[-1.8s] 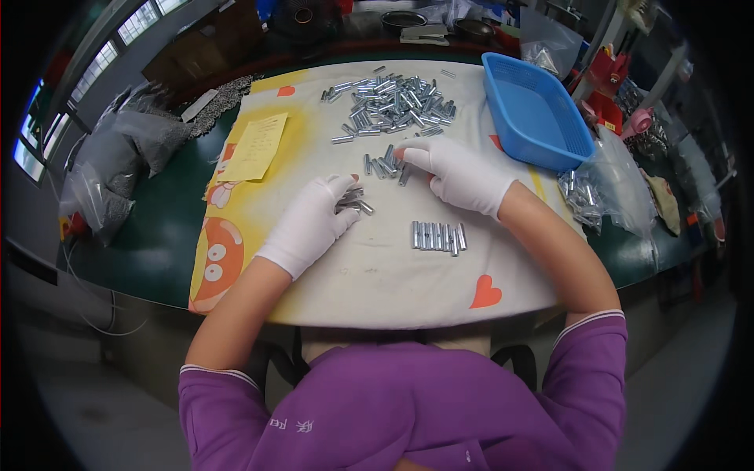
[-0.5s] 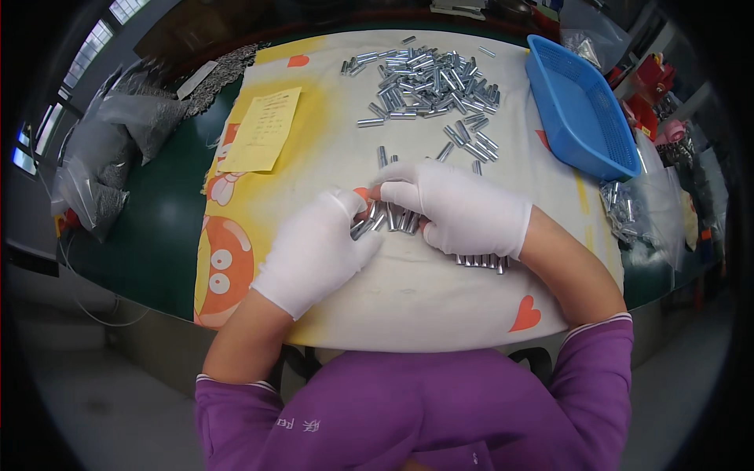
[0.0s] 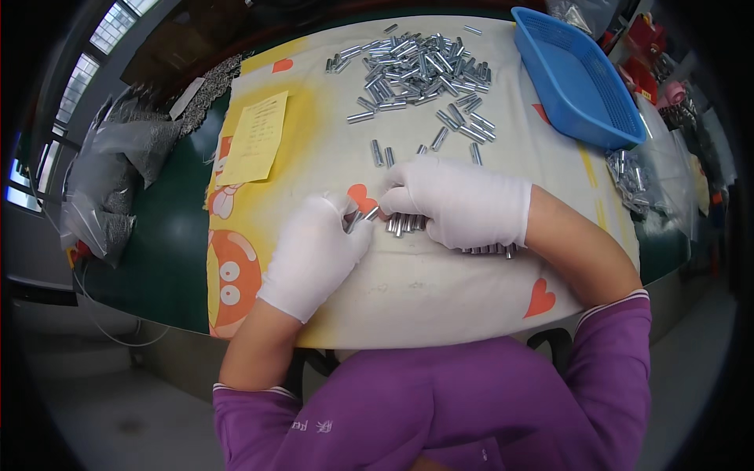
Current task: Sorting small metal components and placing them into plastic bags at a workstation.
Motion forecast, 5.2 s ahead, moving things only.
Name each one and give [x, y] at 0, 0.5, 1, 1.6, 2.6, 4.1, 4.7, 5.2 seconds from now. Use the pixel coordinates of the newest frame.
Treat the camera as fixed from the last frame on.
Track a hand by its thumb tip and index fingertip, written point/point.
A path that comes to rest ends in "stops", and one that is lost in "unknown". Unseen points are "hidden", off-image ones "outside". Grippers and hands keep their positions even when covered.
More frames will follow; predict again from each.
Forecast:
row of silver metal cylinders: [488, 250] [488, 250] [488, 250] [488, 250] [488, 250] [488, 250] [501, 244] [534, 241]
small bunch of silver metal cylinders: [360, 219] [367, 255] [404, 230] [423, 239] hidden hidden hidden hidden
handful of silver metal cylinders: [405, 224] [400, 232] [436, 226] [453, 232] hidden hidden hidden hidden
left hand: [359, 229]/[347, 221] [370, 268]/[353, 245] [394, 247]/[383, 216] [384, 192]/[375, 145] [359, 258]/[356, 243] [371, 224]/[368, 218] [460, 260]/[472, 216] [516, 249]/[530, 213]
right hand: [433, 211]/[396, 208] [422, 226]/[383, 222] [462, 210]/[417, 216] [467, 146]/[432, 136] [447, 179]/[405, 176] [556, 206]/[531, 209] [528, 257]/[521, 203] [547, 249]/[531, 199]

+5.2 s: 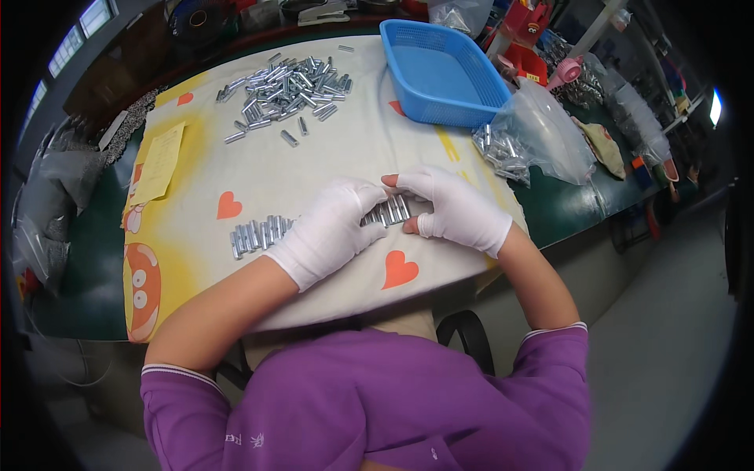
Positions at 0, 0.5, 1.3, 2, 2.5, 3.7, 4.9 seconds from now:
row of silver metal cylinders: [377, 213] [308, 226] [240, 244] [294, 228] [341, 220] [287, 235] [286, 231]
left hand: [377, 230]/[383, 194] [284, 263]/[271, 207] [244, 267]/[224, 223] [253, 271]/[237, 209] [346, 245]/[350, 195] [371, 320]/[350, 235] [241, 284]/[210, 233]
right hand: [412, 227]/[384, 182] [363, 294]/[344, 208] [252, 265]/[233, 221] [360, 223]/[351, 185] [380, 242]/[369, 206] [421, 242]/[426, 219] [332, 287]/[310, 258]

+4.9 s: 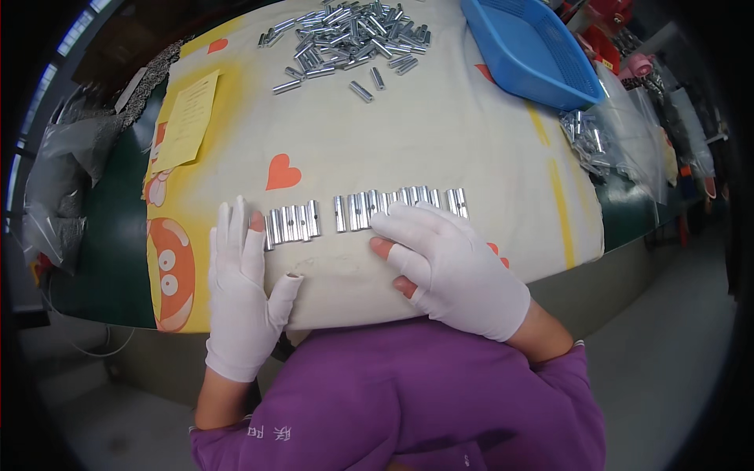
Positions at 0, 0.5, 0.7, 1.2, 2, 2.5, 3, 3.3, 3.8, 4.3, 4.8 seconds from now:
row of silver metal cylinders: [359, 211] [356, 210] [349, 210] [344, 211] [380, 212] [373, 212] [367, 214] [361, 214] [355, 215] [355, 216] [338, 217]
left hand: [296, 270]/[256, 209] [376, 299]/[377, 228] [372, 300]/[365, 235] [375, 298]/[362, 232] [237, 266]/[221, 222] [233, 267]/[222, 239] [235, 267]/[225, 239] [238, 269]/[227, 239] [242, 269]/[231, 241] stops
right hand: [408, 277]/[389, 245] [425, 271]/[411, 236] [424, 253]/[405, 215] [418, 195]/[404, 137] [490, 217]/[469, 208] [468, 213]/[467, 207] [458, 212]/[437, 207] [448, 206]/[425, 205] [427, 209]/[392, 207] [400, 212]/[364, 213] [351, 212]/[315, 214]

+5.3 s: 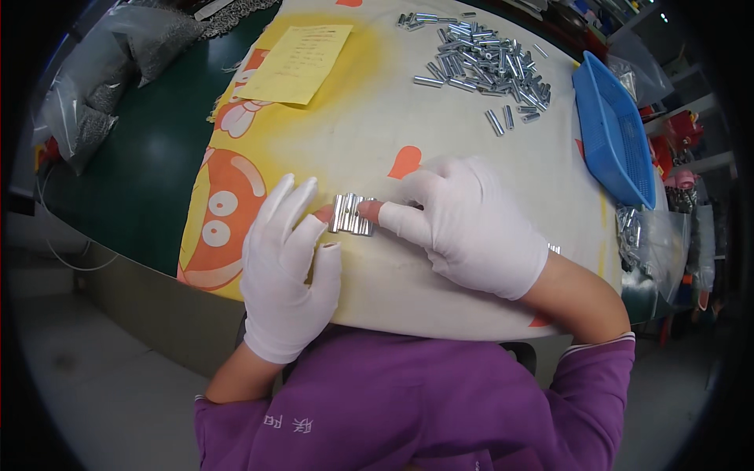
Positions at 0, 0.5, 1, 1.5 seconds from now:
row of silver metal cylinders: [356, 214] [485, 238] [519, 245] [526, 245]
pair of silver metal cylinders: [338, 213] [344, 209] [357, 213] [357, 213]
left hand: [321, 245]/[324, 216] [333, 249]/[342, 225] [495, 248]/[506, 217] [524, 259]/[522, 234]
right hand: [429, 224]/[399, 215] [578, 240]/[571, 219] [541, 276]/[548, 227] [531, 272]/[537, 238]

